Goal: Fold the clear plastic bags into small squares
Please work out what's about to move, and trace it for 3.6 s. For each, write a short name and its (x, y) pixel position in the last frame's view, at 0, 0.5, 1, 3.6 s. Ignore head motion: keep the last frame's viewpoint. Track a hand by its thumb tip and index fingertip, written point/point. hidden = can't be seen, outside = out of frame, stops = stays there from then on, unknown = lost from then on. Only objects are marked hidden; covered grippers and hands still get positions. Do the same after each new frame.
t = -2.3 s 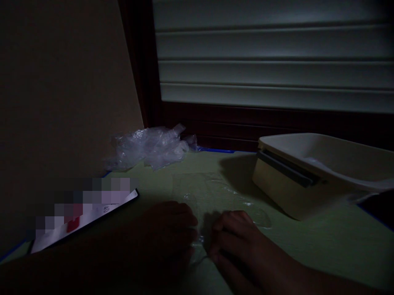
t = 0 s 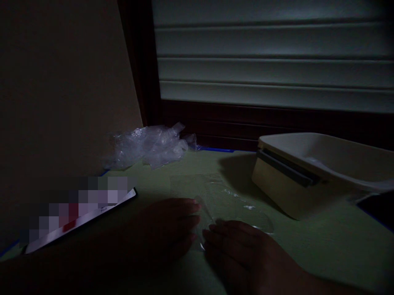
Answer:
clear plastic bag: (208, 210) (208, 210) (204, 216) (202, 223)
right hand: (217, 258)/(202, 252) (220, 253)/(201, 241) (230, 230)/(213, 223) (215, 267)/(211, 281)

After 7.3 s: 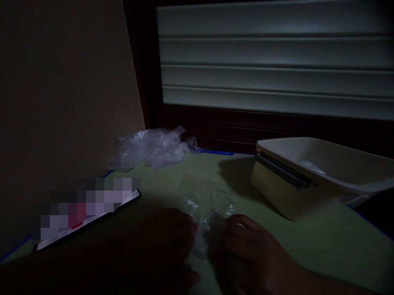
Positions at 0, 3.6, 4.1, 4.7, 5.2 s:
clear plastic bag: (204, 220) (199, 221) (199, 220) (201, 212) (201, 212)
right hand: (220, 259)/(217, 270) (222, 273)/(215, 285) (213, 272)/(208, 261) (216, 241)/(209, 228) (221, 234)/(209, 230)

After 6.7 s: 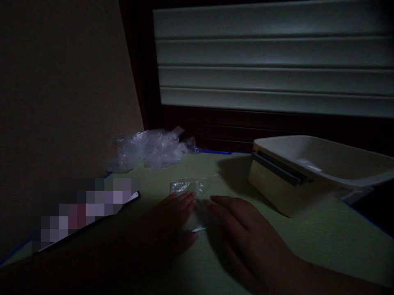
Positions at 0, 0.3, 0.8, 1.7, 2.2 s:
left hand: (192, 235)/(199, 204) (189, 237)/(199, 203) (189, 237)/(199, 203) (188, 235)/(199, 198) (181, 213)/(191, 189)
right hand: (221, 234)/(203, 210) (204, 274)/(197, 218) (257, 250)/(247, 208) (254, 248)/(243, 205) (212, 272)/(202, 225)

